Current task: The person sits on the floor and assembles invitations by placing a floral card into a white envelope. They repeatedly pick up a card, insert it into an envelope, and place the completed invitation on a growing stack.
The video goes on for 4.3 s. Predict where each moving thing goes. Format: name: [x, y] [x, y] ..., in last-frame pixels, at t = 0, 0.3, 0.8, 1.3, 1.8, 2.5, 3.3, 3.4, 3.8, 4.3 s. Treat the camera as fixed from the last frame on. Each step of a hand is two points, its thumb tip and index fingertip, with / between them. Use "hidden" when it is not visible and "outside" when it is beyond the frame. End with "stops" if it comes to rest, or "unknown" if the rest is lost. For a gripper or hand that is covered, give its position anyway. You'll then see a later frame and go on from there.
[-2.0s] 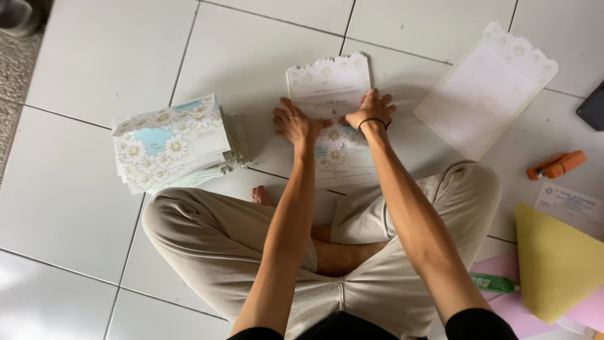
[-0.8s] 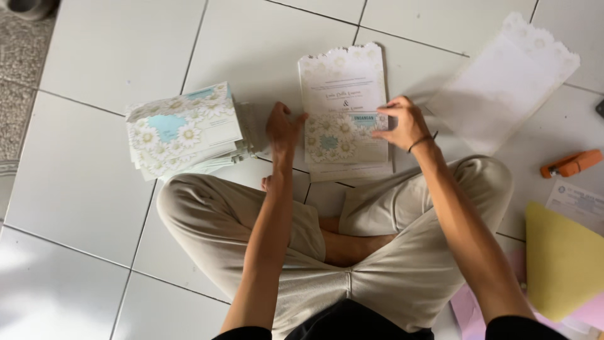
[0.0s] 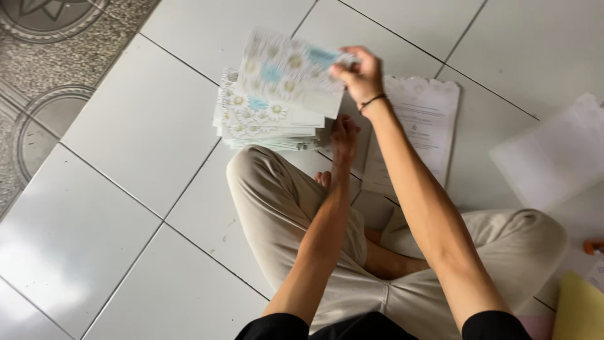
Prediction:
daisy-print invitation card: [291, 74] [274, 101] stops
daisy-print invitation card: [420, 134] [420, 134] [420, 134] [420, 134] [422, 145] [423, 143] [424, 138] [426, 138] [431, 124] [431, 119]
left hand: [350, 122]/[352, 120] [360, 121]/[359, 115] [369, 122]/[360, 113] [410, 188]/[410, 173] [403, 184]/[403, 181] [405, 183]/[406, 179] [397, 160]/[389, 147] [386, 165]/[398, 141] [409, 146]/[384, 127] [423, 155]/[380, 123]
right hand: [329, 73]/[337, 55] [296, 85]/[314, 60] [409, 192]/[410, 173] [414, 203]/[413, 190] [415, 192]/[417, 190] [421, 203]/[424, 183] [436, 178]/[449, 164] [442, 172]/[442, 165] [442, 149]/[460, 149] [422, 156]/[465, 142]

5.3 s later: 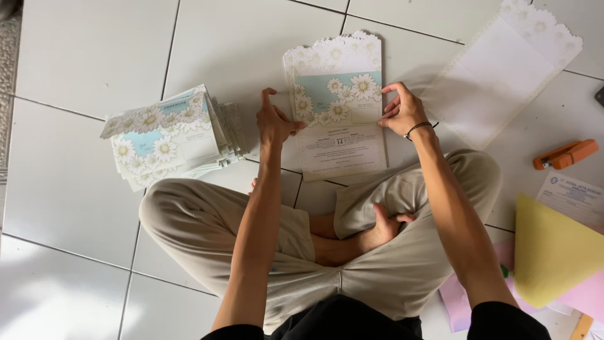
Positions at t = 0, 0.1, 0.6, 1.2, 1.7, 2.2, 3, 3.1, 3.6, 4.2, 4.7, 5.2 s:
daisy-print invitation card: [337, 93] [336, 93] [334, 91] [331, 125] [337, 126] [334, 129] [336, 133] [337, 132] [337, 134] [334, 134] [334, 132] [340, 136]
left hand: [305, 130]/[277, 97] [305, 130]/[276, 100] [306, 124]/[283, 114] [310, 112]/[302, 85] [321, 123]/[333, 103] [328, 147]/[332, 111] [332, 111]/[280, 98] [329, 116]/[281, 97] [325, 116]/[280, 102] [309, 118]/[271, 98] [299, 120]/[266, 104] [307, 123]/[292, 126]
right hand: [380, 130]/[383, 96] [379, 130]/[384, 97] [361, 122]/[336, 105] [359, 161]/[344, 149] [358, 159]/[342, 146] [343, 124]/[345, 125] [332, 113]/[363, 93] [331, 113]/[363, 93] [332, 113]/[363, 90] [345, 108]/[363, 89] [371, 103]/[370, 90] [356, 123]/[363, 103]

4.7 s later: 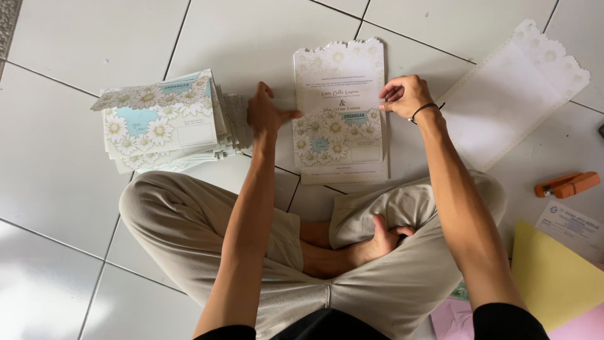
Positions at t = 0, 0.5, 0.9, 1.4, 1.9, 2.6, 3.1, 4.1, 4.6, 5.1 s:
daisy-print invitation card: [338, 138] [344, 142] [342, 143] [342, 130] [213, 66] [159, 120] stops
daisy-print invitation card: [340, 93] [340, 93] [340, 93] [340, 93] [340, 93] [340, 93] [337, 116] [341, 114] [347, 101] [350, 87]
left hand: [304, 121]/[272, 100] [312, 124]/[297, 126] [303, 126]/[281, 117] [308, 167]/[283, 128] [328, 185]/[314, 123] [329, 189]/[347, 149] [323, 179]/[335, 157] [311, 150]/[313, 144] [318, 120]/[304, 109] [338, 117]/[298, 94]
right hand: [379, 112]/[379, 99] [362, 130]/[372, 111] [373, 124]/[377, 108] [375, 123]/[382, 109] [271, 66]/[284, 50] [340, 156]/[340, 142] [351, 180]/[348, 157] [371, 149]/[369, 145] [374, 110]/[384, 114] [363, 112]/[393, 103]

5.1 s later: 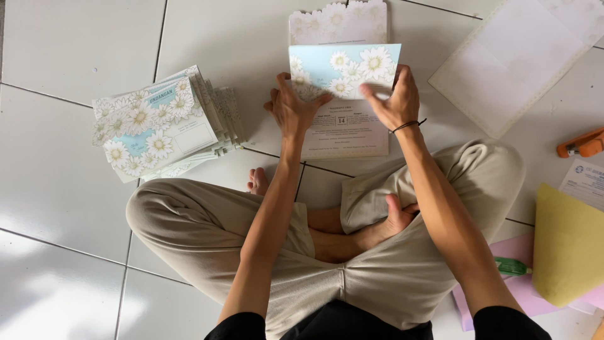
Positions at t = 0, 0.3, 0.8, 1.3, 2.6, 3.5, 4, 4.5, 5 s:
daisy-print invitation card: [343, 66] [336, 59] [335, 56] [336, 61] [338, 86] [341, 77] [347, 84] [342, 90] [342, 96]
left hand: [335, 98]/[291, 80] [334, 99]/[286, 77] [342, 100]/[288, 76] [306, 107]/[267, 73] [288, 69]/[294, 77] [314, 55]/[333, 40] [333, 98]/[344, 61] [346, 105]/[344, 71] [341, 74]/[299, 57]
right hand: [361, 90]/[393, 76] [353, 99]/[392, 74] [337, 104]/[389, 72] [373, 104]/[389, 74] [344, 128]/[344, 129] [346, 132]/[344, 123] [341, 135]/[342, 124] [347, 70]/[368, 60] [352, 66]/[380, 50]

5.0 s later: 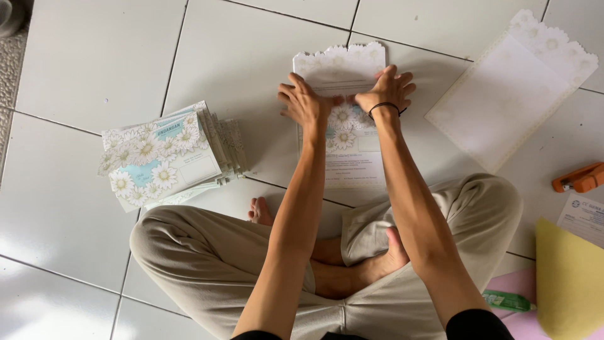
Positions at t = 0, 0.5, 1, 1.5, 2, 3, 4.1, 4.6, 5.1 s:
daisy-print invitation card: [343, 126] [345, 126] [346, 126] [339, 80] [163, 156] [158, 147] stops
daisy-print invitation card: [340, 80] [340, 80] [340, 80] [340, 80] [340, 80] [336, 117] [343, 110] [344, 97] [342, 91]
left hand: [343, 104]/[303, 89] [316, 107]/[284, 86] [308, 104]/[282, 90] [272, 97]/[277, 100] [280, 102]/[277, 107] [340, 195]/[341, 170] [317, 141]/[302, 132] [328, 132]/[300, 141] [345, 128]/[296, 110]
right hand: [354, 97]/[380, 83] [385, 99]/[377, 88] [385, 101]/[382, 89] [388, 81]/[400, 88] [179, 130]/[192, 124] [356, 189]/[350, 169] [377, 130]/[384, 132] [367, 130]/[390, 120] [348, 134]/[392, 104]

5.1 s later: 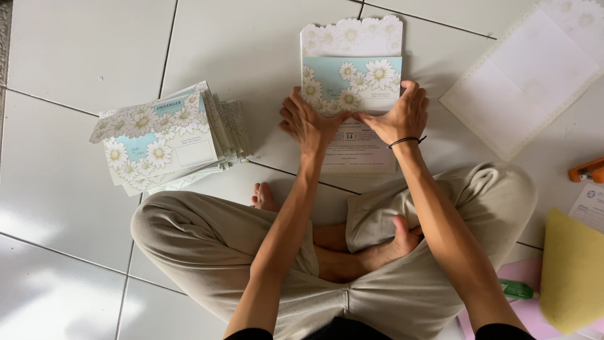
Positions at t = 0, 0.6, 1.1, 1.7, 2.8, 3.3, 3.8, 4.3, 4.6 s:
daisy-print invitation card: [351, 77] [352, 79] [354, 88] [345, 123] [340, 139] [346, 147] [345, 150] [342, 145] [341, 140]
left hand: [353, 117]/[302, 97] [317, 121]/[282, 90] [311, 119]/[284, 103] [312, 98]/[295, 92] [319, 119]/[335, 113] [351, 119]/[338, 112] [342, 114]/[296, 86] [305, 118]/[272, 89] [303, 113]/[271, 89]
right hand: [356, 123]/[405, 91] [386, 122]/[402, 95] [374, 130]/[387, 98] [357, 154]/[354, 148] [356, 142]/[354, 122] [345, 112]/[354, 113] [348, 116]/[382, 96] [381, 114]/[387, 99] [390, 112]/[391, 99]

